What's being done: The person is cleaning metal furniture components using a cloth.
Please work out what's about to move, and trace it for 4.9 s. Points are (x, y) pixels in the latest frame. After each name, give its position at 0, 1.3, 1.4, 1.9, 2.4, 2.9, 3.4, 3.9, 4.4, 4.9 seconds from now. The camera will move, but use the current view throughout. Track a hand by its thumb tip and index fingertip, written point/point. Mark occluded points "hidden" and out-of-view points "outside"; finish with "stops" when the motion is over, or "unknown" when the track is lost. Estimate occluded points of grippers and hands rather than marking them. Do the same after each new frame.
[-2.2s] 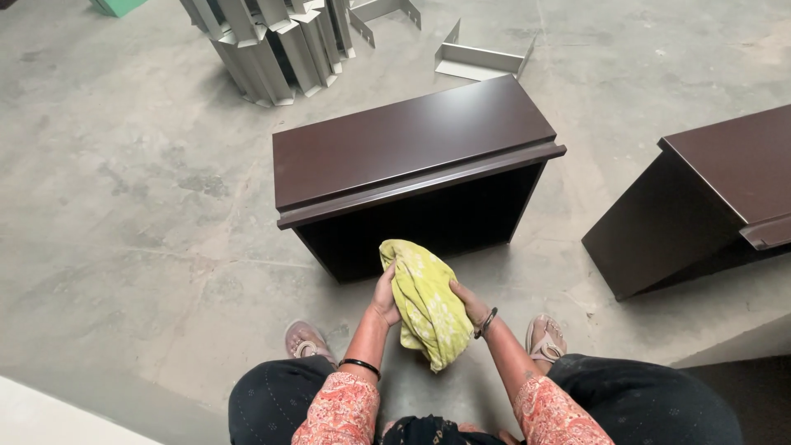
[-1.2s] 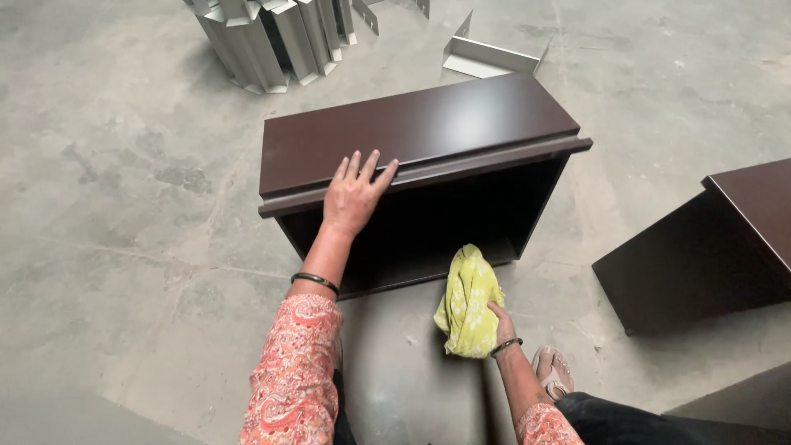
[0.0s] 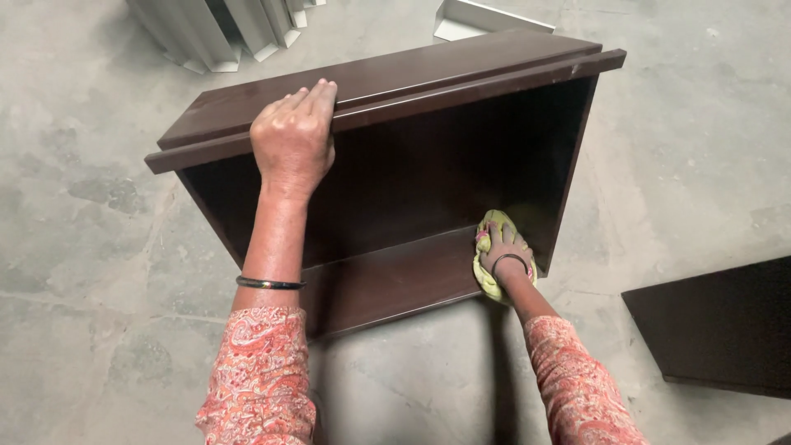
yellow cloth: (499, 251) (503, 250) (502, 249) (415, 278) (352, 306) (374, 354) (375, 345) (568, 306) (604, 199) (604, 134)
brown metal drawer: (393, 183) (424, 177) (425, 175) (414, 176) (392, 183) (400, 182) (412, 202) (415, 207) (412, 199) (416, 198)
left hand: (311, 104)/(329, 88) (327, 104)/(351, 89) (322, 108)/(348, 88) (333, 99)/(347, 87) (345, 102)/(346, 89) (336, 107)/(346, 93) (327, 112)/(347, 96) (318, 106)/(341, 106) (324, 114)/(345, 105) (325, 120)/(354, 105)
right hand: (479, 252)/(490, 223) (486, 240)/(501, 233) (486, 239)/(501, 232) (394, 267)/(413, 249) (318, 292)/(326, 286) (347, 369)/(323, 361) (320, 380)/(325, 375) (518, 332)/(512, 323) (565, 202)/(548, 180) (541, 121)/(538, 93)

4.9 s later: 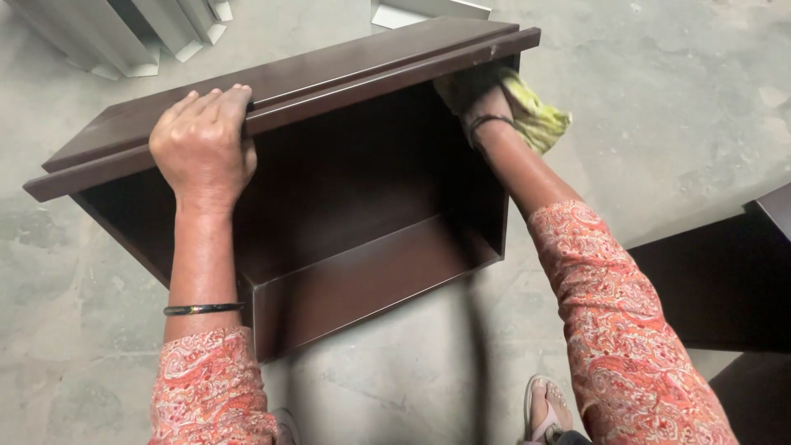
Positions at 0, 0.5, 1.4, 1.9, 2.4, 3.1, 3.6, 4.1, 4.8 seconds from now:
yellow cloth: (519, 109) (512, 178) (497, 223) (448, 163) (389, 134) (357, 195) (424, 195) (316, 225) (316, 249)
brown metal drawer: (324, 185) (324, 187) (324, 174) (318, 178) (328, 147) (318, 160) (336, 165) (354, 167) (339, 166)
left hand: (214, 114)/(241, 96) (222, 109)/(243, 98) (217, 111)/(235, 96) (215, 114)/(233, 98) (226, 107)/(240, 91) (232, 87)/(243, 80) (229, 95)/(245, 81) (267, 138)/(281, 99) (242, 152)/(251, 109)
right hand: (461, 101)/(455, 73) (472, 194)/(468, 166) (474, 242)/(467, 225) (431, 158)/(425, 135) (346, 138)/(347, 120) (338, 208)/(330, 176) (404, 201)/(425, 183) (254, 222)/(268, 203) (283, 273)/(272, 256)

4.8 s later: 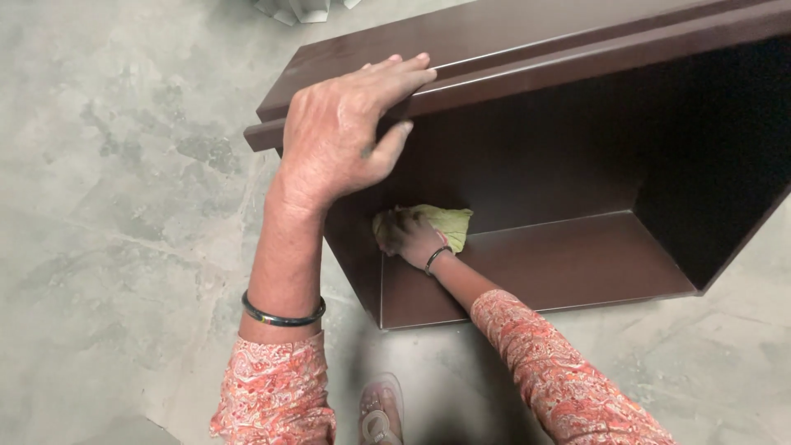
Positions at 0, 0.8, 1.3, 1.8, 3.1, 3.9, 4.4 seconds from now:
yellow cloth: (430, 227) (584, 254) (422, 273) (404, 307) (375, 262) (408, 341) (293, 184)
brown metal drawer: (519, 163) (533, 165) (534, 151) (520, 168) (522, 162) (538, 163) (564, 169)
left hand: (400, 128)/(426, 74) (402, 134)/(420, 95) (420, 138)/(432, 92) (446, 130)/(431, 99) (478, 164)/(449, 107) (449, 143)/(433, 108) (453, 134)/(434, 98)
right hand: (393, 246)/(385, 226) (559, 240)/(579, 218) (402, 254)/(424, 221) (393, 289)/(390, 261) (384, 222)/(388, 201) (388, 309)/(393, 302) (327, 226)/(349, 190)

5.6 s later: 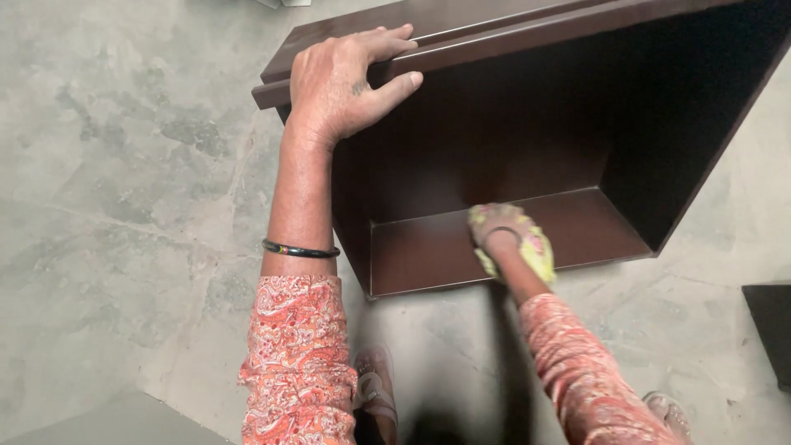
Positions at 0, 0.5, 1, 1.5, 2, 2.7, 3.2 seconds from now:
yellow cloth: (517, 244) (502, 279) (479, 276) (529, 256) (545, 229) (424, 296) (591, 279)
brown metal drawer: (501, 130) (504, 132) (508, 133) (503, 134) (511, 125) (504, 123) (529, 135)
left hand: (412, 81)/(406, 53) (407, 78)/(405, 53) (417, 67)/(414, 42) (405, 68)/(403, 44) (415, 77)/(412, 45) (405, 72)/(406, 44) (410, 70)/(403, 37)
right hand: (471, 218)/(492, 204) (470, 264)/(484, 243) (459, 284)/(479, 255) (520, 229)/(535, 213) (515, 207)/(537, 186) (388, 306)/(372, 293) (557, 286)/(544, 274)

